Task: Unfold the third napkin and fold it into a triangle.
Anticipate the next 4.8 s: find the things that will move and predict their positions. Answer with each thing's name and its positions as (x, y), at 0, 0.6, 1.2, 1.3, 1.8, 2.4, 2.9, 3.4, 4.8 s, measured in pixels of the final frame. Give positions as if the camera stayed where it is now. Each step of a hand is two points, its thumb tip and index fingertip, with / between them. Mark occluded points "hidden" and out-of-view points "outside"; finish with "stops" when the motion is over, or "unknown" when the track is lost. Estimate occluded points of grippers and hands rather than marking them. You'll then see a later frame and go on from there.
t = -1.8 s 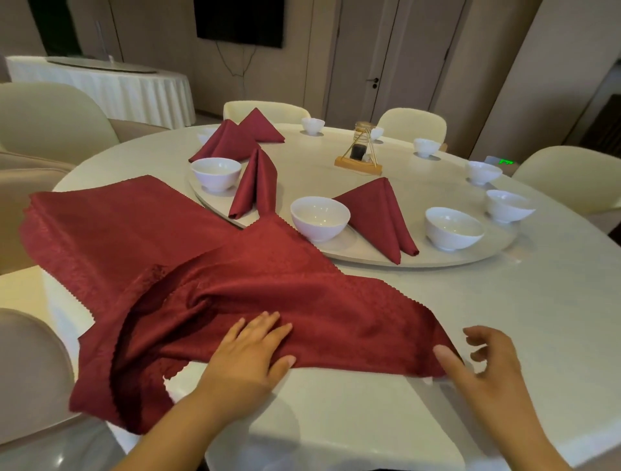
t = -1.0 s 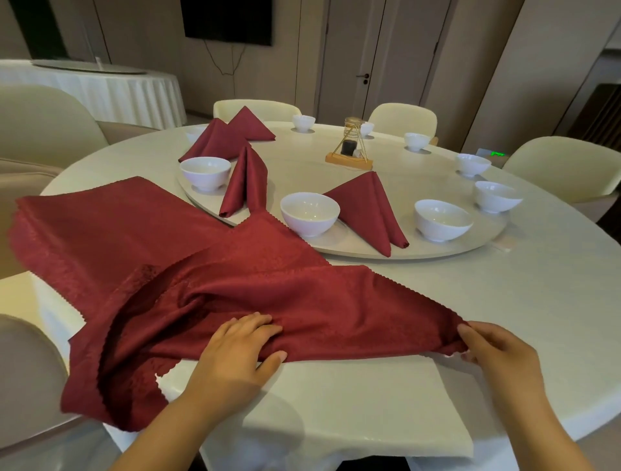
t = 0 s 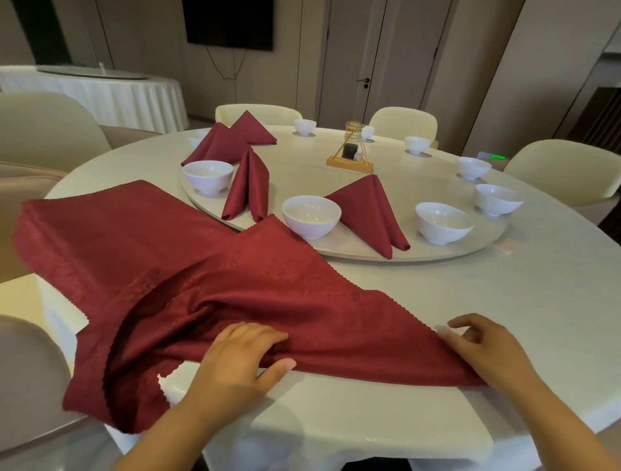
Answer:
dark red cloth napkin: (267, 309) (260, 311) (264, 307) (265, 307) (279, 320) (272, 308) (269, 311) (268, 307) (253, 314)
left hand: (297, 344)/(288, 340) (241, 279)/(240, 274) (239, 283)/(230, 254) (236, 281)/(225, 256) (220, 329)/(202, 316) (169, 321)/(159, 311) (145, 413)/(126, 446) (28, 339)/(64, 328) (52, 399)/(56, 382)
right hand: (436, 326)/(443, 333) (449, 346)/(435, 334) (414, 314)/(432, 331) (412, 313)/(432, 330) (429, 318)/(435, 308) (277, 312)/(271, 276) (262, 309)/(270, 278) (261, 310)/(269, 277) (273, 308)/(277, 282)

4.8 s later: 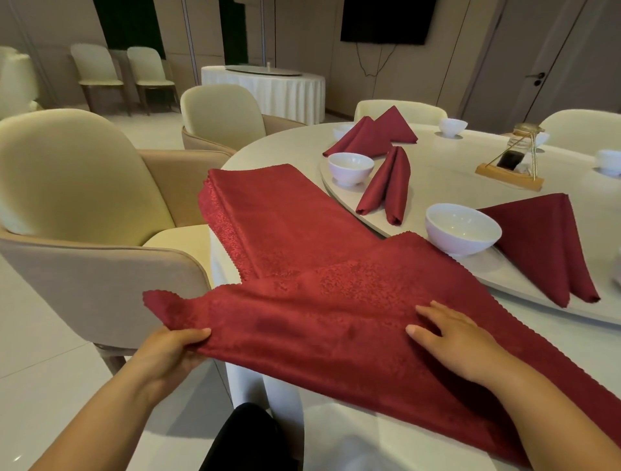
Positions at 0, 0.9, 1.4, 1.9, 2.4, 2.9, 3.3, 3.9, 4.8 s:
dark red cloth napkin: (380, 320) (387, 323) (390, 334) (392, 337) (396, 340) (390, 336) (400, 341) (377, 323) (358, 313)
left hand: (210, 333)/(216, 321) (380, 329)/(366, 315) (366, 359)/(349, 350) (366, 360)/(346, 344) (385, 361)/(367, 310) (366, 359)/(347, 344) (369, 355)/(350, 337) (370, 347)/(351, 334) (382, 351)/(378, 297)
right hand: (402, 321)/(407, 294) (391, 338)/(398, 295) (422, 373)/(413, 397) outside outside outside outside (452, 202)/(474, 214) (407, 224)/(415, 213)

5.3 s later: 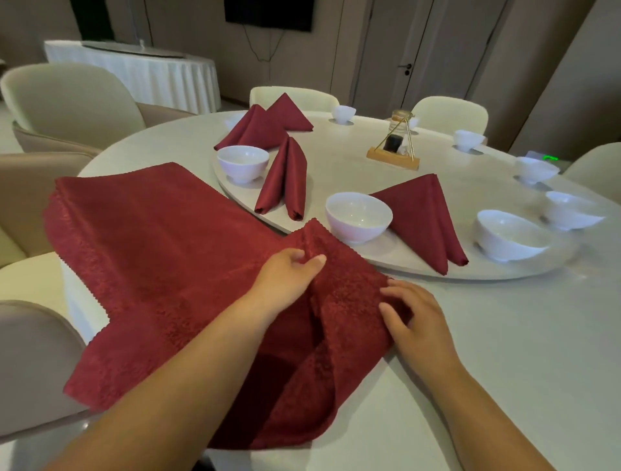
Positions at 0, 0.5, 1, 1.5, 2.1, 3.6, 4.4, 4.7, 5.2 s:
dark red cloth napkin: (286, 335) (307, 333) (300, 329) (298, 328) (287, 329) (272, 333) (263, 370) (308, 341) (308, 329)
left hand: (326, 256)/(313, 255) (326, 258)/(313, 238) (322, 248)/(306, 215) (316, 244)/(308, 218) (345, 380)/(335, 366) (134, 396)/(112, 347) (35, 375)/(61, 374) (236, 284)/(248, 281) (292, 248)/(282, 238)
right hand: (377, 302)/(372, 292) (396, 292)/(402, 274) (384, 300)/(379, 279) (370, 327)/(339, 291) (362, 312)/(353, 283) (305, 421)/(301, 423) (344, 327)/(331, 324) (355, 321)/(347, 317) (352, 319)/(341, 316)

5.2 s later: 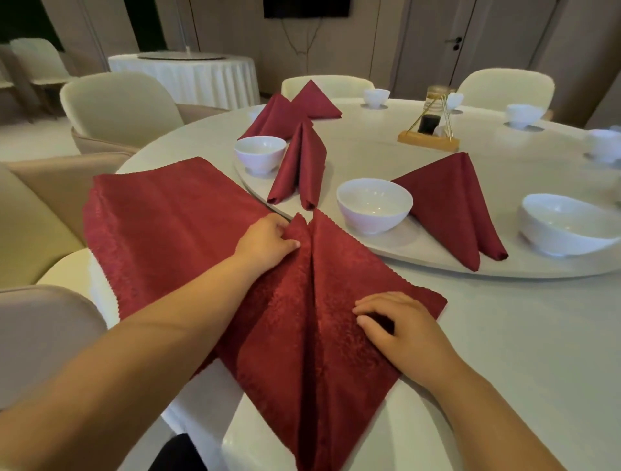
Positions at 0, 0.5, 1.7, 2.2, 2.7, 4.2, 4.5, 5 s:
dark red cloth napkin: (310, 325) (316, 323) (271, 316) (254, 320) (256, 311) (250, 321) (247, 319) (246, 317)
left hand: (299, 240)/(290, 229) (305, 221)/(289, 207) (195, 264)/(171, 280) (260, 368)/(269, 330) (264, 379)/(254, 352) (285, 427)/(270, 388) (282, 429)/(260, 388) (196, 353)/(192, 313)
right hand: (352, 318)/(344, 314) (352, 317)/(343, 312) (329, 336)/(323, 323) (303, 348)/(299, 320) (256, 333)/(278, 339) (296, 315)/(287, 292) (268, 350)/(244, 319) (265, 359)/(245, 321)

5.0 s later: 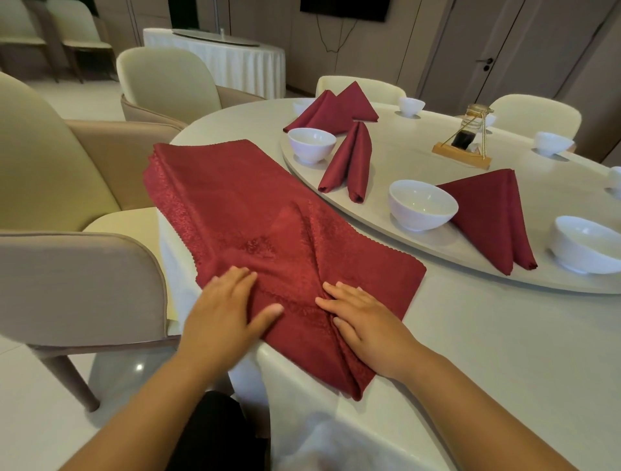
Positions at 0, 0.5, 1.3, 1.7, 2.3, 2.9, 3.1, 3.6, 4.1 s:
dark red cloth napkin: (316, 284) (316, 285) (325, 290) (320, 278) (368, 264) (361, 335) (347, 331) (339, 313) (343, 315)
left hand: (289, 303)/(258, 277) (328, 343)/(332, 346) (330, 399)/(352, 367) (310, 357)/(338, 318) (346, 177)/(366, 196) (350, 258)/(365, 261) (337, 264)/(345, 262) (335, 239)/(332, 231) (251, 285)/(256, 268)
right hand: (339, 317)/(307, 289) (341, 304)/(323, 271) (412, 326)/(401, 312) (376, 325)/(360, 321) (444, 216)/(433, 202) (408, 267)/(397, 281) (392, 265)/(386, 279) (386, 248)/(383, 245) (441, 303)/(437, 294)

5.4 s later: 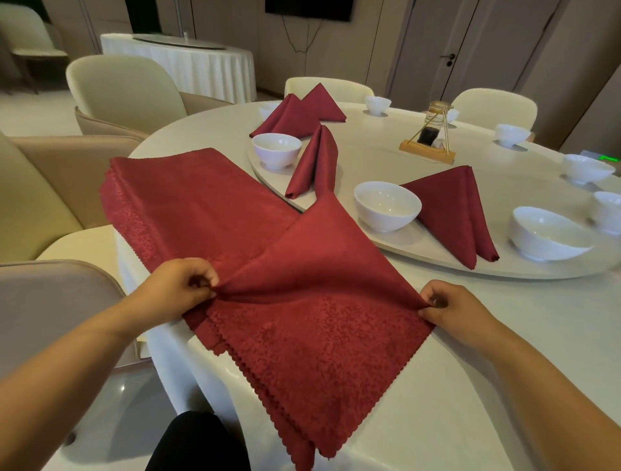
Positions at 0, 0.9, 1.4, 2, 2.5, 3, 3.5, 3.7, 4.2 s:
dark red cloth napkin: (320, 316) (323, 360) (319, 354) (319, 353) (319, 360) (316, 356) (322, 355) (327, 366) (325, 344)
left hand: (207, 293)/(218, 294) (353, 355)/(341, 270) (332, 365)/(300, 339) (326, 324)/(304, 334) (312, 345)/(301, 326) (229, 364)/(201, 276) (288, 282)/(293, 276) (306, 315)/(315, 296) (310, 282)/(316, 273)
right hand: (417, 310)/(421, 309) (433, 318)/(419, 319) (341, 306)/(329, 283) (382, 292)/(371, 255) (333, 330)/(306, 284) (329, 324)/(306, 282) (347, 309)/(331, 287) (353, 328)/(341, 307) (358, 300)/(366, 303)

